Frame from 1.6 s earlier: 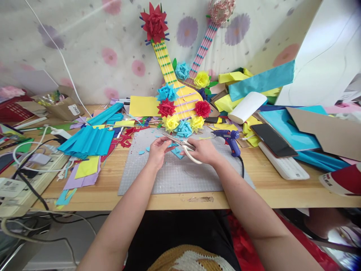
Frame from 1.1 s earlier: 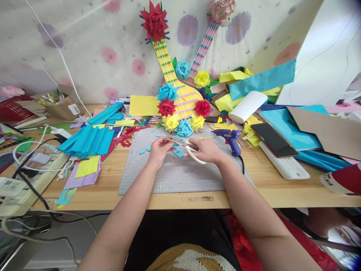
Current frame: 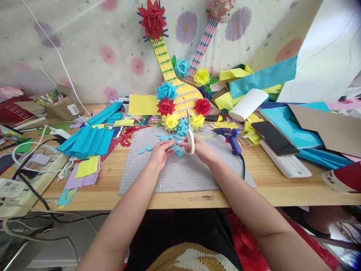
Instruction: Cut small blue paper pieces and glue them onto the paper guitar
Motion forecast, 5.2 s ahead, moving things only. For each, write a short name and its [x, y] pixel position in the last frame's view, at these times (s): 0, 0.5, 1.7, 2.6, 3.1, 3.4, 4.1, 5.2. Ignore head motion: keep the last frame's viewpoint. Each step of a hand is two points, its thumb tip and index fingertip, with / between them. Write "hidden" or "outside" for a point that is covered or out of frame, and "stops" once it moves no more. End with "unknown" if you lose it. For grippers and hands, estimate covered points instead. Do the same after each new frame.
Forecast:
left hand: [175, 141]/[172, 142] [177, 140]/[177, 142] [151, 146]/[148, 143] unknown
right hand: [178, 143]/[185, 142] [179, 146]/[186, 140] [186, 146]/[189, 141] [186, 147]/[188, 141] [188, 145]/[190, 140] stops

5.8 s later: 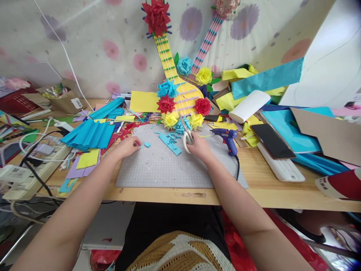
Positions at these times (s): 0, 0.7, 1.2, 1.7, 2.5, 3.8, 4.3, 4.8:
blue paper strip: [170, 145] [170, 145] [170, 145] [170, 145] [170, 145] [171, 137] [173, 138] [178, 136]
small blue paper piece: [139, 145] [167, 144] [169, 139] hidden hidden hidden hidden hidden
left hand: [139, 148]/[139, 147] [170, 142]/[165, 141] [174, 142]/[170, 139] [152, 139]/[146, 138] [149, 145]/[143, 142] [168, 135]/[163, 129] [170, 135]/[167, 130] unknown
right hand: [187, 144]/[189, 140] [172, 143]/[179, 139] [172, 146]/[179, 140] [178, 142]/[184, 137] [178, 144]/[182, 139] [180, 148]/[185, 140] [178, 146]/[184, 141] [185, 145]/[188, 138]

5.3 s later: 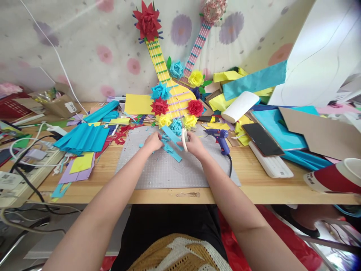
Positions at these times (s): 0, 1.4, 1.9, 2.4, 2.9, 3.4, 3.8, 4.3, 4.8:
white-handled scissors: [184, 137] [180, 139] [181, 137] [198, 127] [196, 127] [195, 128] [195, 128] [192, 130] [247, 120]
blue paper strip: [171, 135] [168, 140] [171, 141] [188, 128] [186, 129] [185, 130] [185, 131] [184, 134] [236, 125]
left hand: [163, 146]/[161, 139] [161, 124]/[156, 127] [166, 131]/[159, 126] [176, 154]/[183, 150] [161, 141]/[165, 142] [153, 141]/[153, 138] [151, 138]/[148, 138] [149, 126]/[149, 123] [163, 132]/[163, 129]
right hand: [178, 144]/[183, 139] [175, 148]/[179, 143] [173, 148]/[177, 140] [186, 134]/[193, 130] [185, 136]/[192, 131] [185, 137]/[192, 132] [185, 137]/[191, 132] [184, 139]/[189, 133] [234, 130]/[239, 126]

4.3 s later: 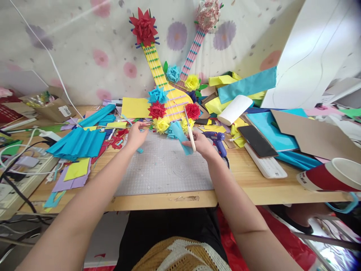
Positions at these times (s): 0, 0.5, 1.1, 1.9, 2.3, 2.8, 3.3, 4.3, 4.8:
white-handled scissors: [190, 133] [242, 123] [233, 134] [234, 151] stops
yellow paper guitar with flowers: [169, 99] [169, 99] [169, 99] [169, 99] [169, 99] [169, 99] [168, 99] [170, 100] [160, 108]
blue paper strip: [182, 138] [232, 128] [230, 146] hidden hidden hidden hidden hidden hidden
small blue paper piece: [140, 151] [140, 151] [140, 151] [140, 151] [140, 151] [140, 152] [145, 141] [154, 116] [156, 132]
left hand: [147, 130]/[147, 127] [161, 135]/[161, 132] [159, 139]/[160, 137] [142, 129]/[141, 126] [141, 151]/[137, 148] [140, 151]/[139, 150] [141, 150]/[141, 150] [155, 116]/[152, 118] [157, 134]/[154, 134]
right hand: [182, 143]/[187, 137] [230, 133]/[235, 128] [230, 143]/[235, 141] [233, 144]/[238, 141] [183, 141]/[184, 139] [186, 120]/[188, 116] [187, 119]/[193, 113] [194, 96]/[196, 103] [189, 96]/[186, 102]

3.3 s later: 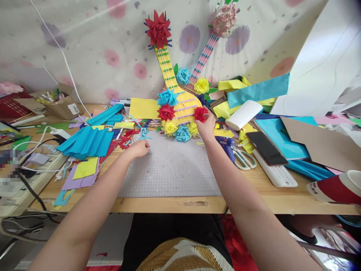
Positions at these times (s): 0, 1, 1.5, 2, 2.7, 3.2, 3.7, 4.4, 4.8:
yellow paper guitar with flowers: [178, 102] [179, 102] [168, 110] [165, 132] [162, 135] [162, 147] [161, 145] [168, 154] [168, 154]
small blue paper piece: [154, 142] [165, 119] [168, 136] [168, 162] [142, 132] [137, 137] [118, 111] [157, 137] [166, 139]
left hand: [149, 151]/[149, 151] [165, 118]/[161, 120] [168, 137]/[164, 136] [168, 161]/[163, 160] [141, 132]/[139, 131] [137, 137]/[133, 136] [121, 112]/[115, 112] [163, 141]/[157, 138] [169, 143]/[165, 140]
right hand: [197, 122]/[203, 116] [204, 99]/[204, 107] [200, 99]/[195, 105] [179, 111]/[180, 112] [153, 126]/[152, 128] [141, 142]/[146, 137] [142, 145]/[140, 128] [178, 146]/[173, 136] [228, 119]/[228, 116]

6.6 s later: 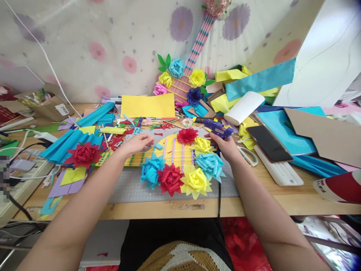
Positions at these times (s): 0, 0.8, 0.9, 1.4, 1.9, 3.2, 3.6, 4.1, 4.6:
blue hot glue gun: [219, 129] [216, 135] [215, 135] [215, 136] hidden [220, 136] stops
small blue paper piece: hidden hidden hidden [133, 125] [136, 122] [171, 132] [175, 133] [174, 136] [173, 132]
left hand: [159, 138]/[155, 142] [131, 133]/[130, 132] [134, 131]/[132, 131] [132, 130]/[132, 126] [133, 124]/[135, 124] [171, 145]/[175, 127] [174, 141]/[177, 127] [179, 137]/[176, 136] [175, 129]/[172, 130]
right hand: [209, 133]/[208, 135] [208, 138]/[211, 141] [207, 139]/[211, 141] [207, 141]/[212, 142] unknown

